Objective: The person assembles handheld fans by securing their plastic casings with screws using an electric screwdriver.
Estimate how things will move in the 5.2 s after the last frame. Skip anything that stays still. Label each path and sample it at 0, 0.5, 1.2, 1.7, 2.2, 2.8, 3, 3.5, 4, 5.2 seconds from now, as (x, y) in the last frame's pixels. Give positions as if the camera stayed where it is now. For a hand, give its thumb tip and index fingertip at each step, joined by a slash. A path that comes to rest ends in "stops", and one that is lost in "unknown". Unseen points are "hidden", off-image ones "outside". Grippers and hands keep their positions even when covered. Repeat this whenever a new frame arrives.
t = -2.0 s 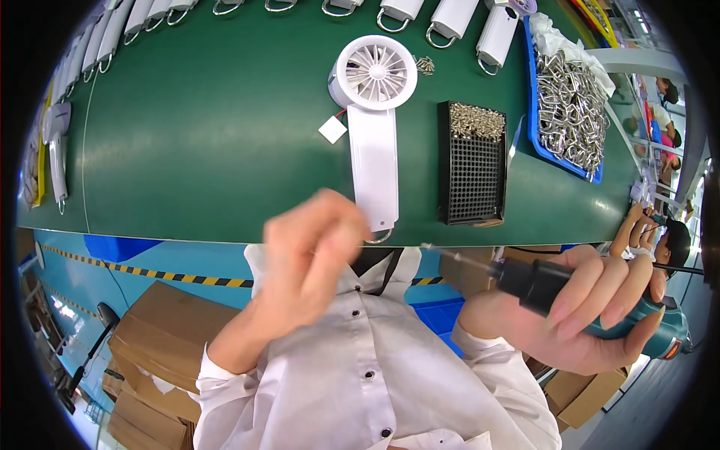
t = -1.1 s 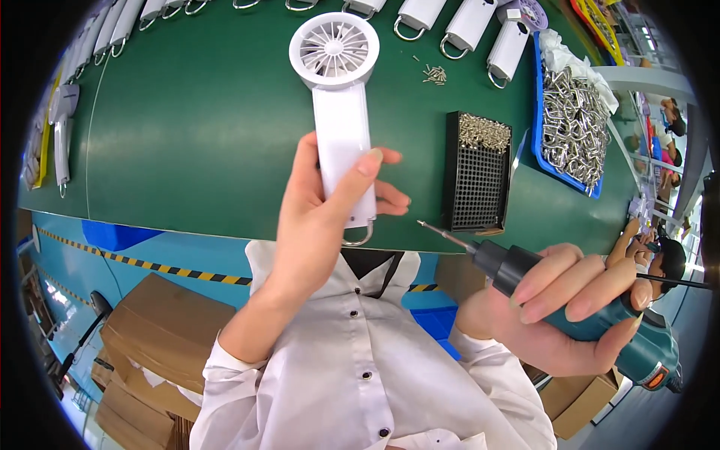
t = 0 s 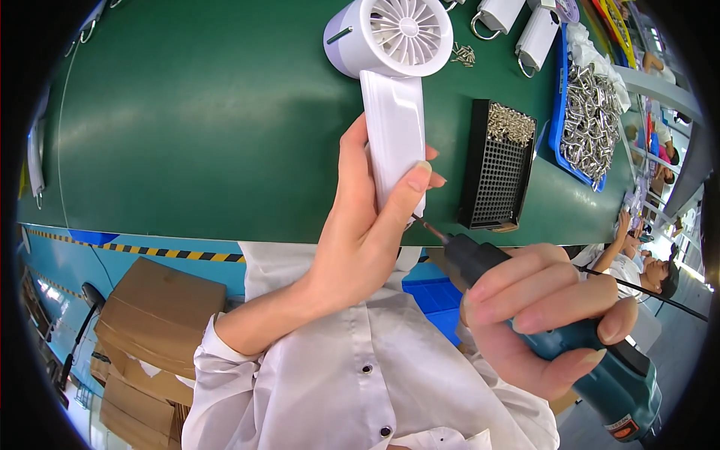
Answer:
white and lilac handheld fan: (394, 103) (393, 105) (361, 182) (367, 189) (377, 195) (411, 201) (412, 201) (413, 202) (414, 199) (340, 162)
teal electric screwdriver: (554, 326) (555, 321) (604, 293) (600, 286) (607, 289) (617, 315) (620, 305) (621, 258) (621, 248) (599, 281)
left hand: (419, 166)/(398, 124) (418, 165)/(401, 125) (316, 216)/(328, 161) (330, 214)/(347, 154) (334, 223)/(340, 174) (346, 233)/(426, 215) (348, 238)/(426, 214) (350, 244)/(424, 210) (352, 240)/(428, 203) (390, 254)/(423, 221)
right hand: (587, 380)/(614, 313) (563, 377)/(594, 317) (626, 294)/(638, 270) (620, 273)/(625, 258) (632, 287)/(641, 268) (650, 386)/(675, 321) (653, 374)/(684, 304) (657, 276)/(674, 224) (647, 248)/(655, 207) (626, 277)/(640, 239)

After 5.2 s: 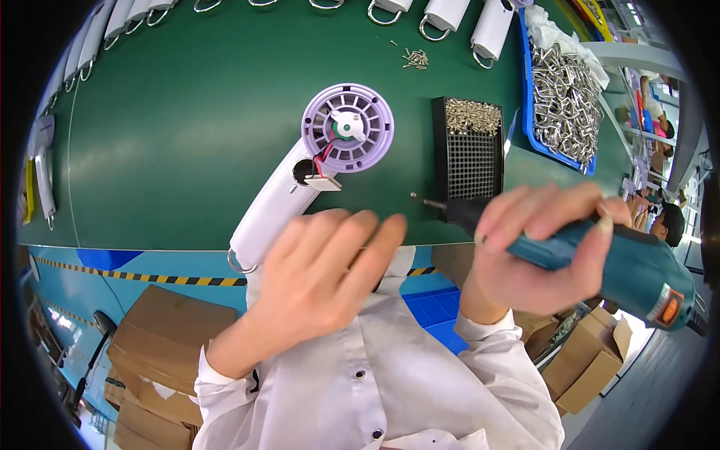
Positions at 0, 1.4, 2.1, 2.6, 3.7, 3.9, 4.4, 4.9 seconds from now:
white and lilac handheld fan: (308, 171) (308, 171) (308, 171) (340, 179) (342, 184) (338, 182) (375, 171) (378, 167)
teal electric screwdriver: (574, 250) (584, 284) (576, 305) (582, 296) (515, 294) (507, 282) (615, 194) (601, 161)
left hand: (365, 253)/(388, 216) (362, 251)/(351, 208) (382, 251)/(392, 199) (301, 225)/(355, 171) (305, 237)/(365, 174) (304, 237)/(363, 175) (320, 223)/(381, 169) (328, 219)/(384, 169)
right hand: (606, 242)/(611, 194) (650, 321)/(656, 266) (638, 350)/(654, 279) (653, 375)/(677, 265) (515, 283)/(539, 224) (535, 332)/(574, 234) (642, 171)/(629, 147) (617, 129)/(587, 119)

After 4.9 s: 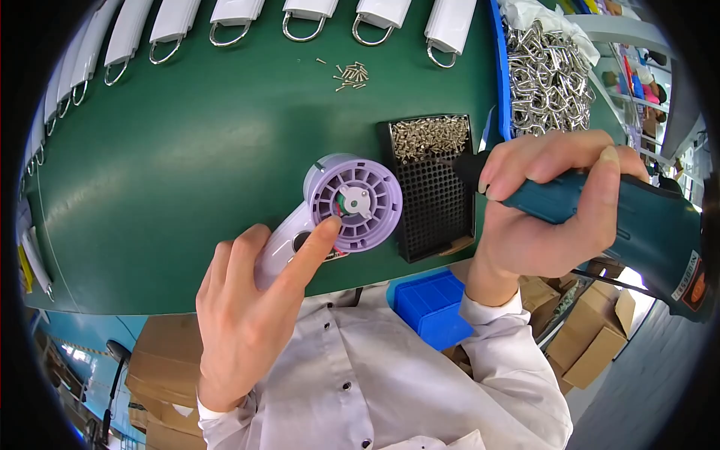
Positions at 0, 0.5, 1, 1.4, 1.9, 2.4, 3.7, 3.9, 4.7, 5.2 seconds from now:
white and lilac handheld fan: (317, 225) (319, 226) (328, 236) (338, 233) (331, 223) (279, 201) hidden hidden hidden hidden
teal electric screwdriver: (591, 211) (586, 210) (555, 362) (474, 412) (495, 432) (635, 355) (519, 166) (507, 170) (501, 176) (501, 176)
black perforated screw tray: (431, 186) (431, 186) (431, 186) (431, 186) (431, 186) (431, 186) (431, 186) (431, 186) (302, 196) (255, 185)
left hand: (285, 271)/(325, 224) (283, 272)/(327, 222) (289, 284)/(341, 232) (296, 280)/(342, 235) (311, 282)/(345, 230) (262, 258)/(247, 204) unknown
right hand: (619, 166)/(577, 150) (613, 154)/(560, 149) unknown

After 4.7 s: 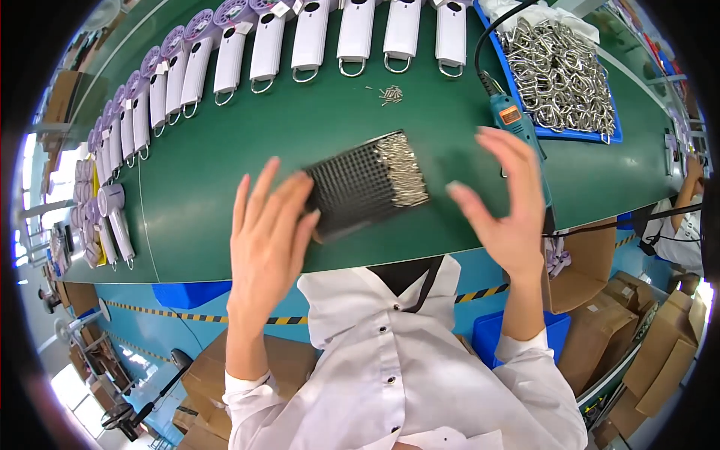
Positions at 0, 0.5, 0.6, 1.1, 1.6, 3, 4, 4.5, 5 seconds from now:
black perforated screw tray: (363, 186) (328, 180) (329, 179) (329, 181) (329, 181) (343, 174) (338, 172) (357, 171) (355, 175)
left hand: (305, 215)/(305, 180) (389, 223)/(376, 158) (381, 232)/(367, 166) (381, 242)/(361, 166) (391, 268)/(381, 194) (404, 242)/(381, 169) (358, 241)/(327, 170) (401, 250)/(380, 179) (379, 250)/(366, 184)
right hand: (457, 192)/(483, 135) (374, 213)/(390, 118) (374, 213)/(389, 118) (375, 215)/(385, 119) (377, 214)/(384, 121) (392, 213)/(392, 127) (382, 208)/(385, 121) (400, 206)/(397, 125) (393, 211)/(396, 129)

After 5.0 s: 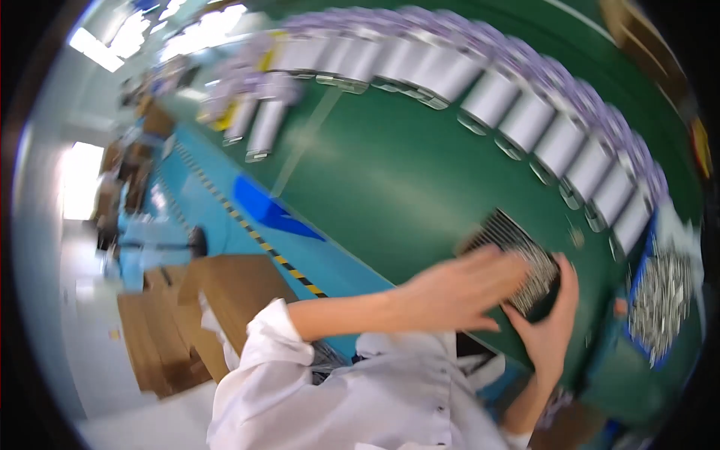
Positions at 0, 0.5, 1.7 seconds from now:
left hand: (486, 329)/(519, 282) (502, 333)/(541, 277) (483, 338)/(521, 288)

